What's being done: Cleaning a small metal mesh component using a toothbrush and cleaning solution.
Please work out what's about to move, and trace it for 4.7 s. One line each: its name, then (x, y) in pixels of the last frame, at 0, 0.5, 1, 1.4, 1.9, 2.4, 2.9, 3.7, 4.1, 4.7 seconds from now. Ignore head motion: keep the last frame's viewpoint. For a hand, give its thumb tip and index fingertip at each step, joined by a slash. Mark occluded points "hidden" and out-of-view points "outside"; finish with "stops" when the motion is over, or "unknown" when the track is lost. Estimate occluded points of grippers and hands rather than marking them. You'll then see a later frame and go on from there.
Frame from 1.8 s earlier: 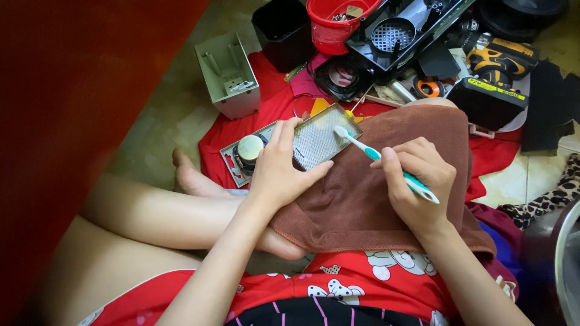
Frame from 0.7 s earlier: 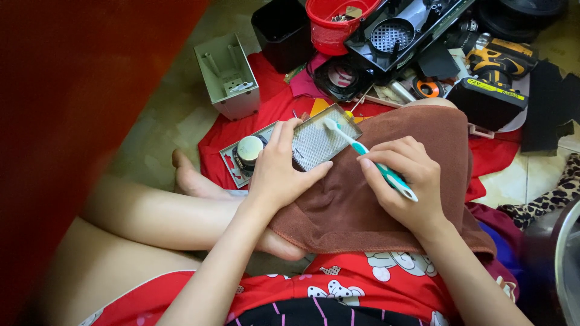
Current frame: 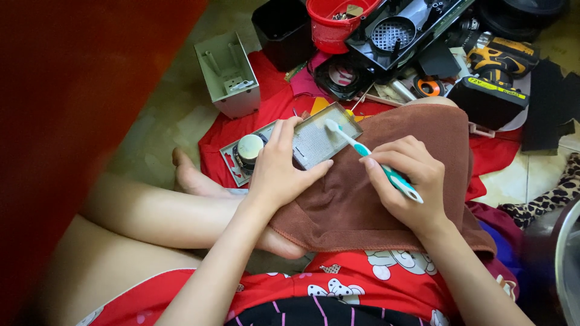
teal and white toothbrush: (373, 160) (375, 157) (381, 155) (379, 160) (382, 157) (387, 155) (382, 166) (401, 144) (392, 135) (391, 139)
rectangular metal mesh grille: (324, 135) (324, 135) (325, 136) (325, 136) (326, 136) (322, 135) (323, 137) (336, 147) stops
left hand: (328, 164)/(302, 121) (328, 164)/(302, 121) (327, 164)/(302, 120) (328, 165)/(302, 120) (329, 165)/(303, 120) (328, 162)/(297, 124) (329, 159)/(297, 123) (333, 171)/(311, 129) (334, 185)/(314, 133) (330, 192)/(315, 134)
right hand: (370, 154)/(366, 167) (372, 149)/(368, 162) (379, 148)/(373, 160) (389, 148)/(370, 161) (395, 145)/(375, 156) (399, 143)/(378, 154) (391, 153)/(372, 165) (426, 127)/(419, 142) (412, 111)/(418, 120) (438, 107)/(428, 115)

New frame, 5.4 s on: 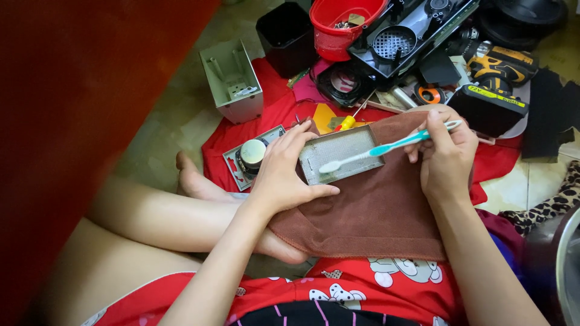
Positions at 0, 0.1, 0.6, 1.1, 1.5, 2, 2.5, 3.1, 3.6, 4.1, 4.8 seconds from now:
teal and white toothbrush: (391, 147) (392, 146) (391, 144) (382, 147) (379, 147) (378, 143) (382, 154) (382, 141) (380, 146) (380, 148) (381, 141)
right hand: (436, 114)/(429, 124) (436, 113)/(430, 121) (434, 114)/(428, 122) (424, 117)/(415, 128) (420, 119)/(408, 126) (419, 118)/(410, 128) (422, 119)/(410, 133) (427, 114)/(410, 127) (424, 117)/(409, 130) (423, 118)/(408, 129) (427, 115)/(410, 124)

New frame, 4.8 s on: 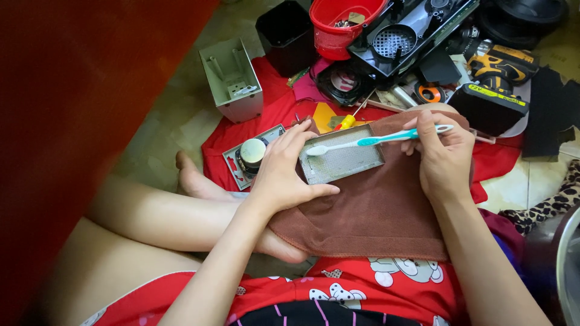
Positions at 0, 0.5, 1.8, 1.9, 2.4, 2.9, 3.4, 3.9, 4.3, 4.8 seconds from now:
left hand: (332, 193)/(318, 137) (332, 192)/(318, 137) (333, 193)/(319, 138) (334, 193)/(319, 137) (336, 196)/(319, 138) (336, 196)/(319, 137) (335, 196)/(318, 138) (281, 146)/(277, 153) (288, 165)/(278, 186) (282, 143)/(278, 176)
right hand: (427, 114)/(410, 123) (420, 118)/(405, 131) (431, 114)/(415, 123) (429, 114)/(412, 124) (404, 120)/(397, 129) (401, 123)/(393, 136) (404, 120)/(396, 141) (414, 117)/(404, 137) stops

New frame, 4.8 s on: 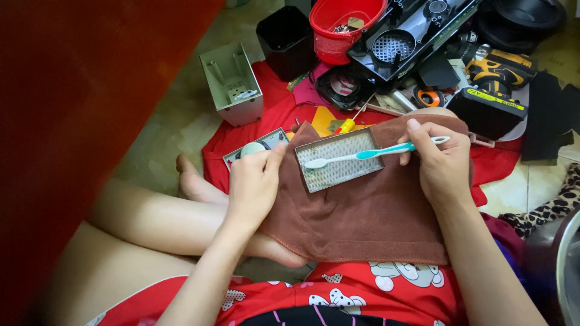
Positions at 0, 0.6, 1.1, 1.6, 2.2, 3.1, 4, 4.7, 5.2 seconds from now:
teal and white toothbrush: (378, 152) (383, 149) (383, 144) (388, 149) (398, 150) (384, 136) (386, 147) (381, 134) (399, 132)
left hand: (281, 145)/(277, 179) (310, 171)/(296, 162) (303, 169)/(299, 157) stops
right hand: (412, 122)/(402, 141) (418, 118)/(407, 138) (411, 131)/(413, 127) (432, 118)/(416, 128) (442, 118)/(431, 119) (427, 118)/(417, 122) (424, 121)/(414, 128) (422, 119)/(411, 119) (442, 114)/(438, 121)

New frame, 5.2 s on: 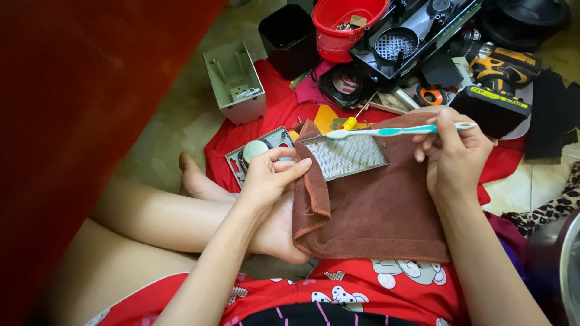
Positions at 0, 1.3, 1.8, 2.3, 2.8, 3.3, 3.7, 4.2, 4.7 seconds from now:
teal and white toothbrush: (401, 130) (408, 147) (407, 144) (402, 146) (399, 148) (398, 148) (399, 147) (390, 150) (395, 146)
left hand: (304, 166)/(304, 155) (304, 166)/(303, 155) (303, 166)/(302, 155) (280, 189)/(278, 175) (189, 265)/(197, 264) (190, 274)/(198, 265) (235, 154)/(237, 163) (305, 160)/(296, 172) (306, 161)/(296, 173)
right hand: (445, 112)/(441, 120) (453, 119)/(447, 127) (452, 116)/(447, 126) (445, 117)/(439, 125) (441, 118)/(436, 127) (441, 119)/(436, 126) (442, 118)/(437, 127) (414, 126)/(419, 127) (421, 118)/(426, 117)

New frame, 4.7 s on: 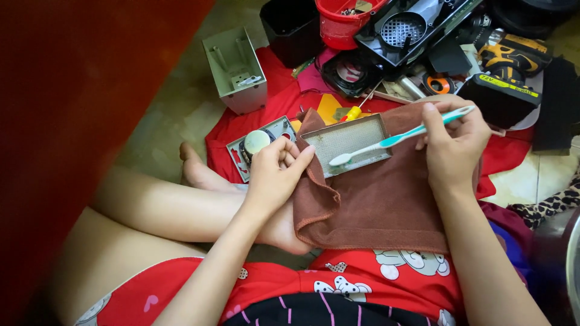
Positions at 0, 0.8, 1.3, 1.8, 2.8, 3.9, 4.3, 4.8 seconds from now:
teal and white toothbrush: (402, 137) (426, 131) (424, 131) (427, 132) (433, 128) (423, 127) (407, 127) (401, 129)
rectangular metal mesh grille: (346, 146) (347, 147) (347, 147) (340, 156) stops
left hand: (309, 151)/(299, 164) (310, 153)/(300, 166) (313, 153)/(296, 168) (301, 158)/(286, 166) (301, 156)/(291, 146) stops
right hand: (431, 108)/(436, 106) (466, 102)/(468, 104) (464, 102)/(466, 104) (470, 103)/(474, 104) (477, 102)/(480, 105) (462, 103)/(466, 104) (444, 106)/(444, 104) (433, 110)/(426, 109)

